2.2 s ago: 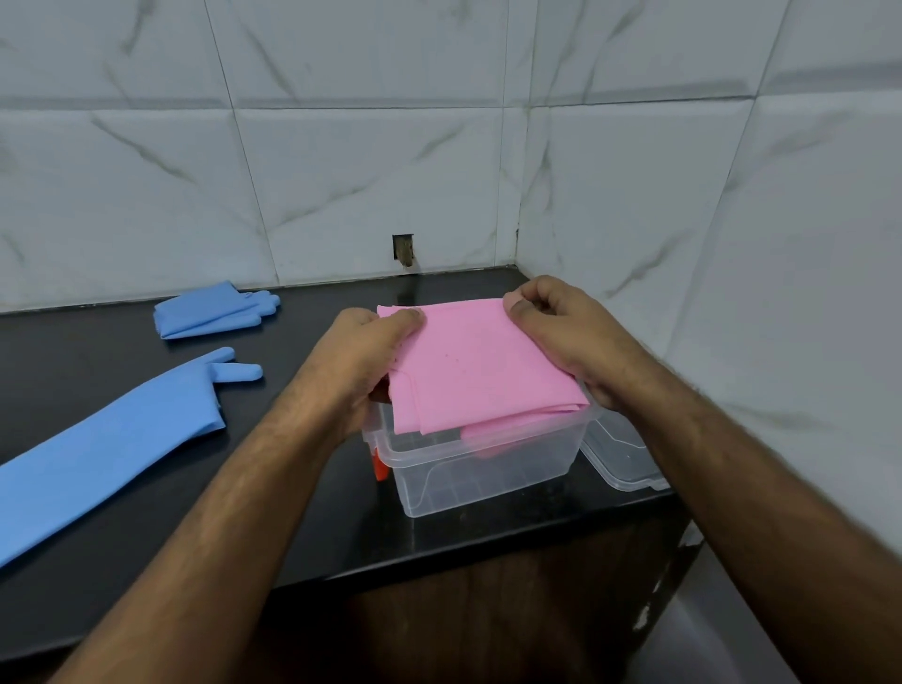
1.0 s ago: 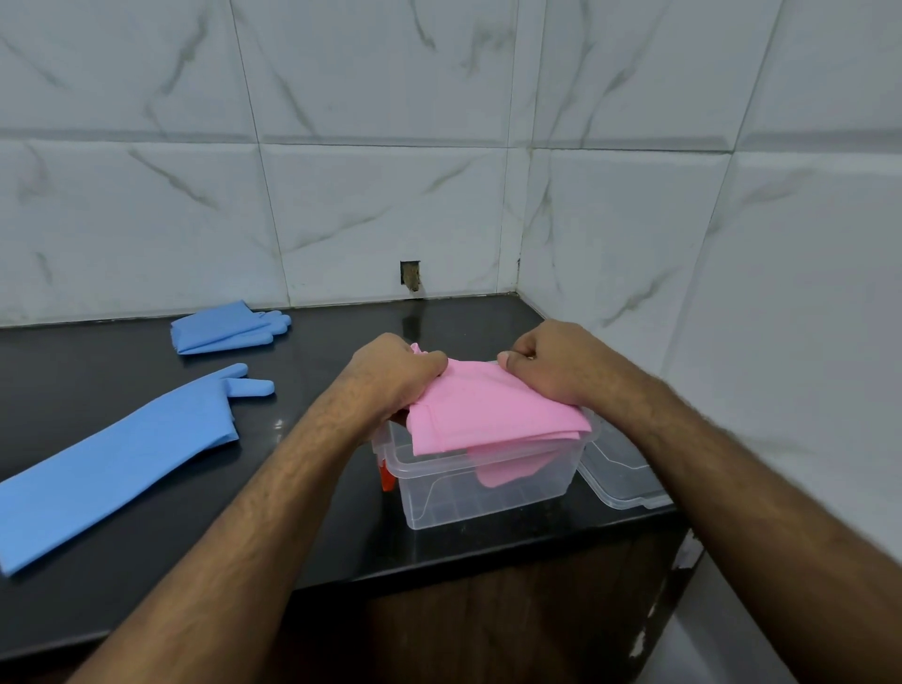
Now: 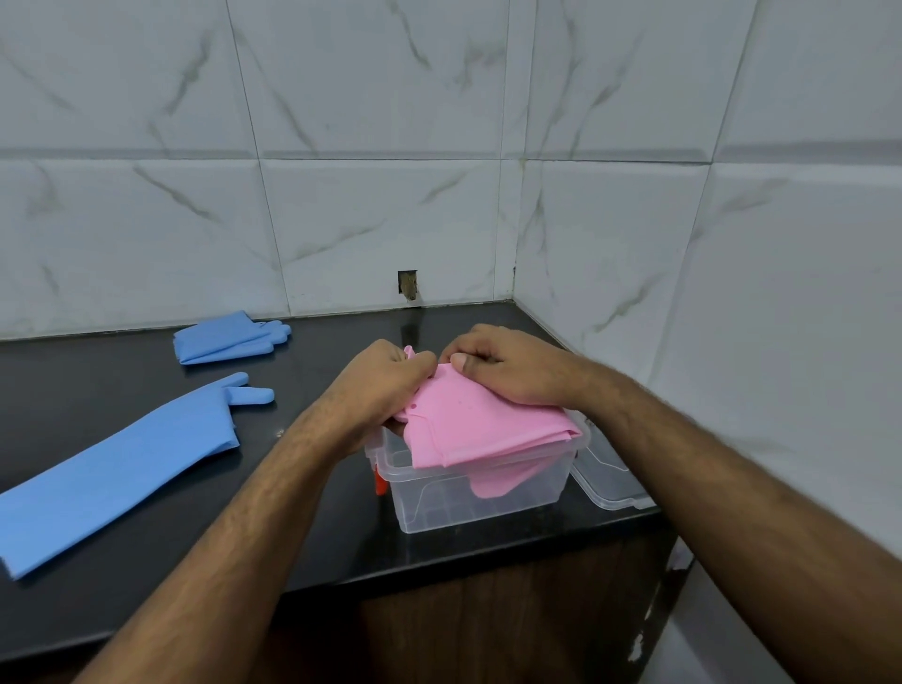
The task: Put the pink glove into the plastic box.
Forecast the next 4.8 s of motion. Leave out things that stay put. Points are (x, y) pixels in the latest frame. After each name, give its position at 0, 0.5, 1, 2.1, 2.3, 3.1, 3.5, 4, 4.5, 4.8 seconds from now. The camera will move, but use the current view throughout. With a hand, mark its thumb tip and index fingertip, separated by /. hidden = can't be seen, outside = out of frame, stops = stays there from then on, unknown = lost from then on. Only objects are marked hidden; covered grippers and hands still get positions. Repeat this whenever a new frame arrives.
pink rubber glove: (479, 422) (473, 426) (487, 438) (479, 444) (482, 447) (481, 457) stops
left hand: (431, 360)/(424, 398) (428, 339)/(401, 346) (474, 437)/(471, 407) (457, 458)/(467, 406) (461, 453)/(469, 400) (434, 446)/(471, 398) (423, 435)/(466, 396) (441, 487)/(470, 416) (440, 468)/(452, 423) (440, 467)/(453, 425)
right hand: (455, 359)/(442, 366) (455, 375)/(444, 370) (529, 418)/(505, 397) (542, 435)/(488, 391) (542, 439)/(487, 397) (527, 444)/(490, 405) (537, 440)/(509, 407) (538, 443)/(494, 406) (544, 422)/(480, 395) (542, 431)/(477, 397)

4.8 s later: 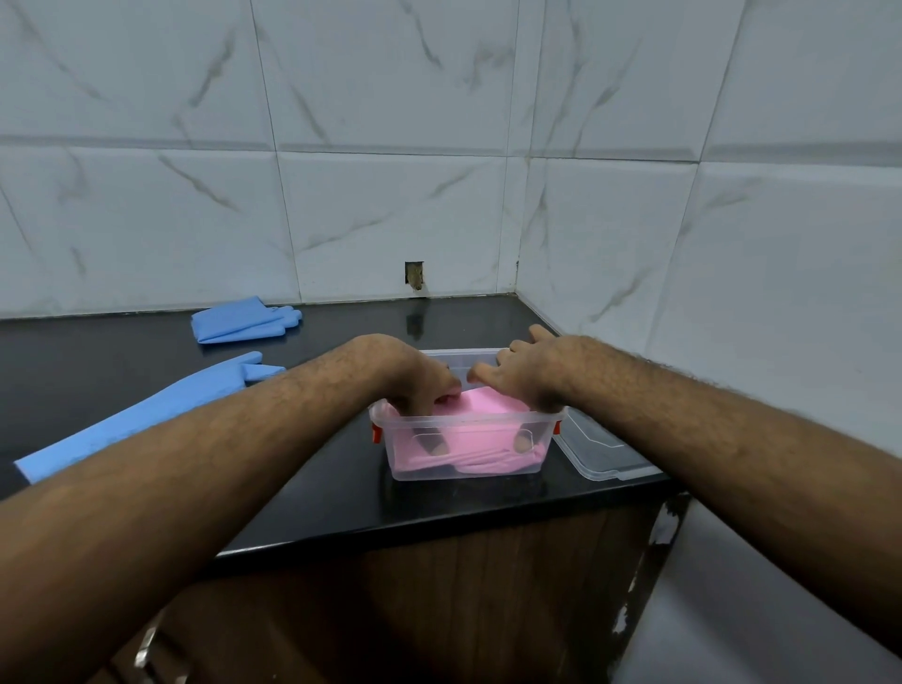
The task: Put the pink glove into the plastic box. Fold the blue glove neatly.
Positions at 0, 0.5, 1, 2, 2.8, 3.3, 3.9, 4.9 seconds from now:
blue rubber glove: (152, 410) (152, 410) (152, 410) (164, 404) (180, 386) (184, 369) (209, 454) (229, 486)
left hand: (440, 438)/(453, 403) (444, 390)/(438, 353) (336, 394)/(302, 352) (186, 423)/(166, 421) (122, 325)/(213, 345) (193, 346)/(233, 347) (208, 362)/(228, 395) (218, 351)/(203, 379)
right hand: (536, 410)/(476, 378) (482, 391)/(482, 351) (343, 382)/(358, 339) (218, 432)/(233, 414) (207, 358)/(228, 329) (232, 316)/(272, 303) (261, 379)/(267, 354) (255, 359)/(271, 372)

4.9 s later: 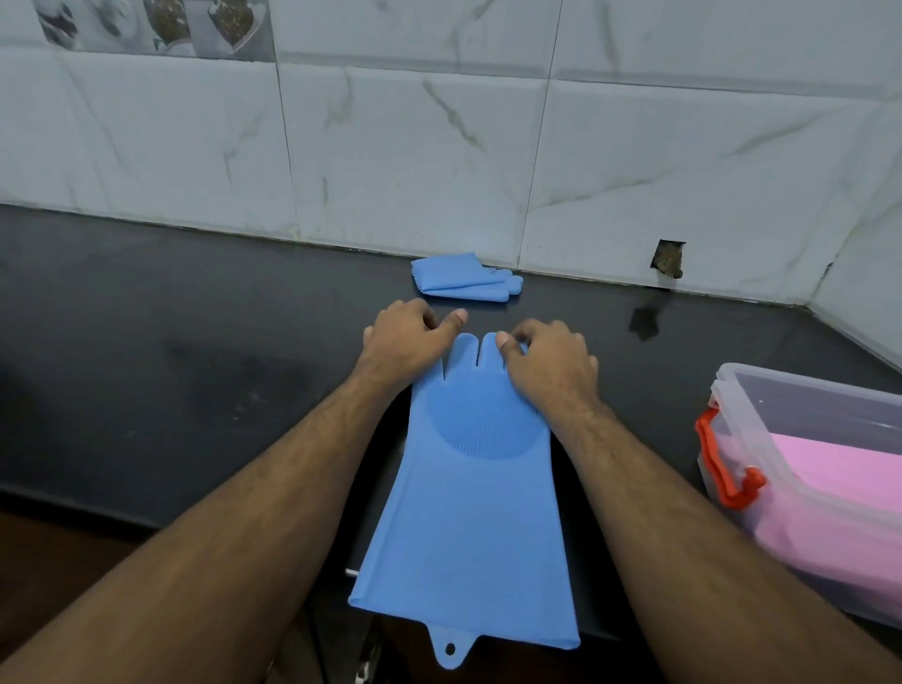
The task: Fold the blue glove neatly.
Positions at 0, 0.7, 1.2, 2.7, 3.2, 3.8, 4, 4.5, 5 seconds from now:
blue rubber glove: (474, 487) (477, 453) (517, 554) stops
blue rubber glove: (464, 278) (468, 270) (491, 265) (470, 366) (449, 436) (468, 442) (475, 443) stops
left hand: (461, 307)/(436, 336) (480, 300)/(477, 305) (453, 260)/(466, 248) (450, 211)/(500, 285) (459, 334)/(455, 371) (461, 361)/(458, 375) (473, 349)/(461, 375) (470, 322)/(475, 332) (477, 312)/(461, 335)
right hand: (502, 327)/(510, 346) (504, 324)/(518, 332) (485, 312)/(500, 319) (494, 302)/(526, 287) (501, 359)/(487, 337) (528, 336)/(520, 320) (532, 337)/(523, 318) (493, 319)/(489, 330) (527, 316)/(530, 329)

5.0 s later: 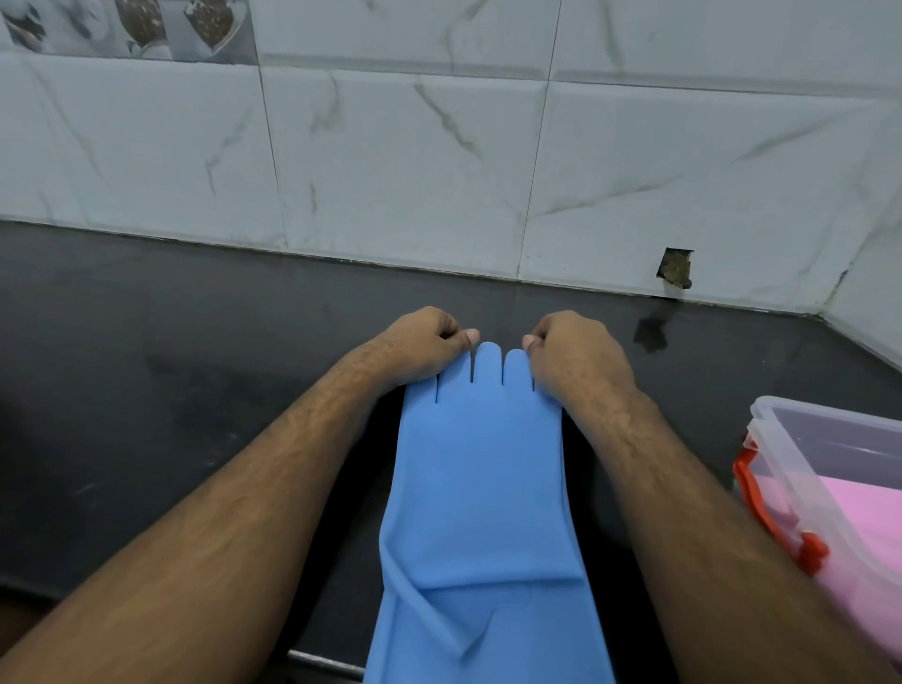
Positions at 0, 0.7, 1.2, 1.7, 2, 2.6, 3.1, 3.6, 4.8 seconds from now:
blue rubber glove: (536, 632) (543, 638) (522, 562) (518, 495) (526, 509) (526, 509) (526, 509) (526, 509) (468, 441)
blue rubber glove: (479, 488) (482, 494) (469, 434) (450, 398) (452, 412) (464, 420) (466, 431) (472, 428) (467, 396)
left hand: (477, 333)/(461, 358) (479, 359)/(465, 368) (438, 321)/(435, 320) (423, 299)/(396, 283) (505, 343)/(499, 346) (499, 361)/(494, 375) (490, 366)/(490, 369) (490, 356)/(487, 362) (467, 341)/(443, 349)
right hand: (531, 336)/(535, 350) (532, 357)/(555, 380) (509, 344)/(522, 363) (489, 347)/(518, 381) (483, 355)/(525, 396) (506, 395)/(526, 409) (500, 390)/(525, 399) (509, 398)/(529, 401) (534, 356)/(552, 355)

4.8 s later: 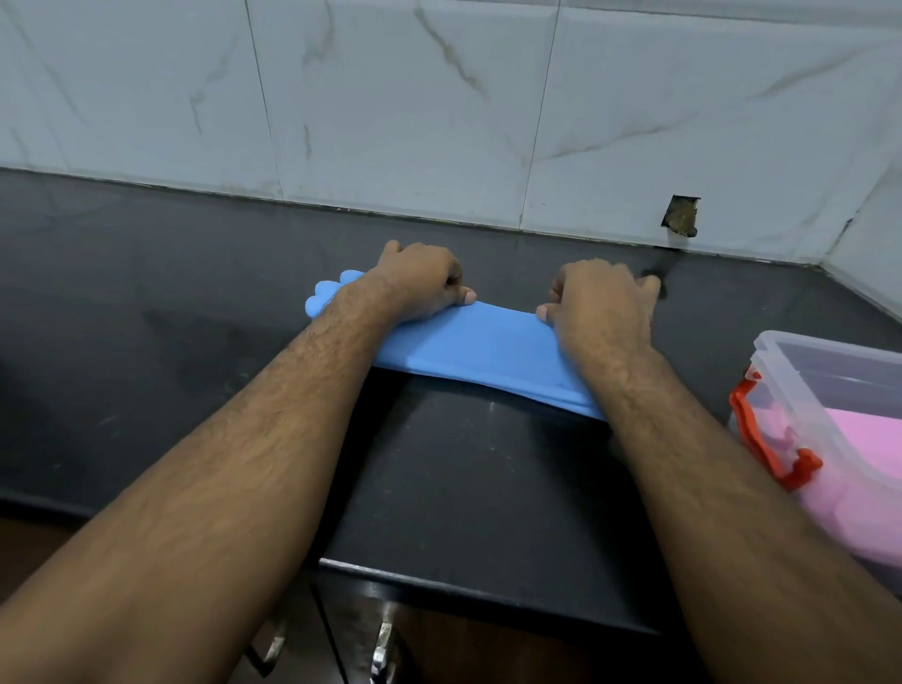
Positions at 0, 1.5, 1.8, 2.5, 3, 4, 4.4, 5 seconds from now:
blue rubber glove: (479, 375) (399, 367) (399, 367) (399, 367) (457, 403) (447, 407) (452, 422) (456, 437)
blue rubber glove: (472, 341) (425, 339) (417, 331) (410, 332) (402, 338) (440, 359) (445, 361) (472, 391)
left hand: (472, 287)/(447, 295) (466, 297)/(461, 302) (445, 290)/(435, 291) (449, 272)/(434, 283) (467, 261)/(467, 278) (487, 322)/(475, 314) (510, 290)/(492, 323) (542, 365)/(540, 366)
right hand: (540, 300)/(558, 300) (448, 380)/(444, 374) (455, 366)/(449, 371) (465, 372)/(453, 381) (410, 370)/(412, 376) (480, 278)/(485, 293) (483, 280)/(496, 320) (607, 455)/(618, 442)

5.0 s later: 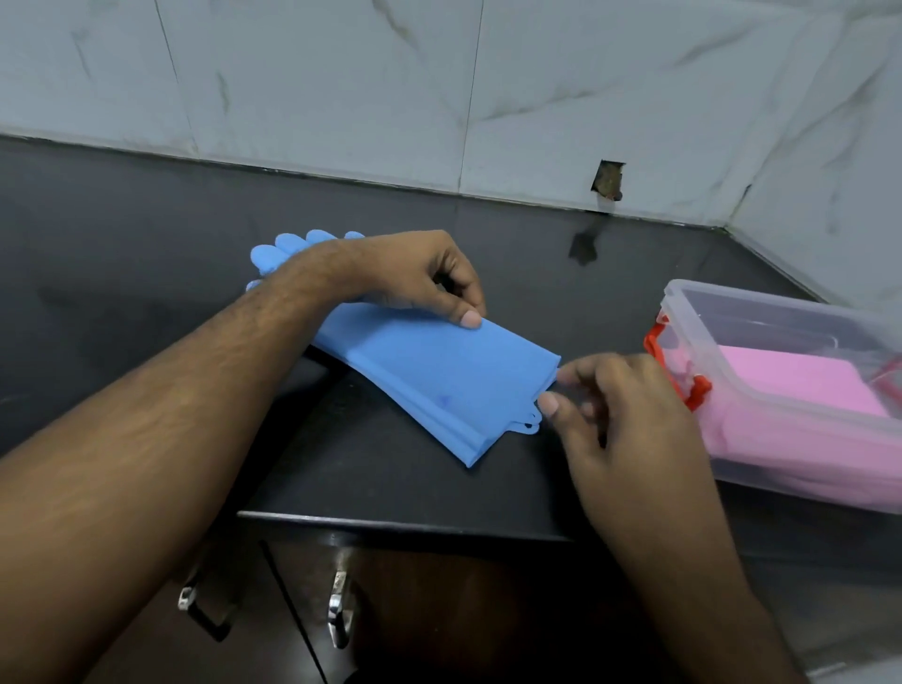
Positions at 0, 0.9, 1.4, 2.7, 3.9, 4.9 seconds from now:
blue rubber glove: (402, 395) (401, 404) (404, 406) (401, 408) (401, 411) (410, 422)
blue rubber glove: (416, 350) (409, 356) (410, 356) (409, 364) (415, 365) (432, 413)
left hand: (481, 321)/(480, 323) (501, 353)/(497, 343) (505, 349)/(504, 342) (510, 364)/(514, 345) (516, 356)/(518, 348) (503, 343)/(504, 342)
right hand: (540, 397)/(549, 384) (526, 425)/(541, 441) (536, 439)/(527, 431) (545, 451)/(525, 446) (514, 472)/(515, 389) (548, 457)/(517, 452)

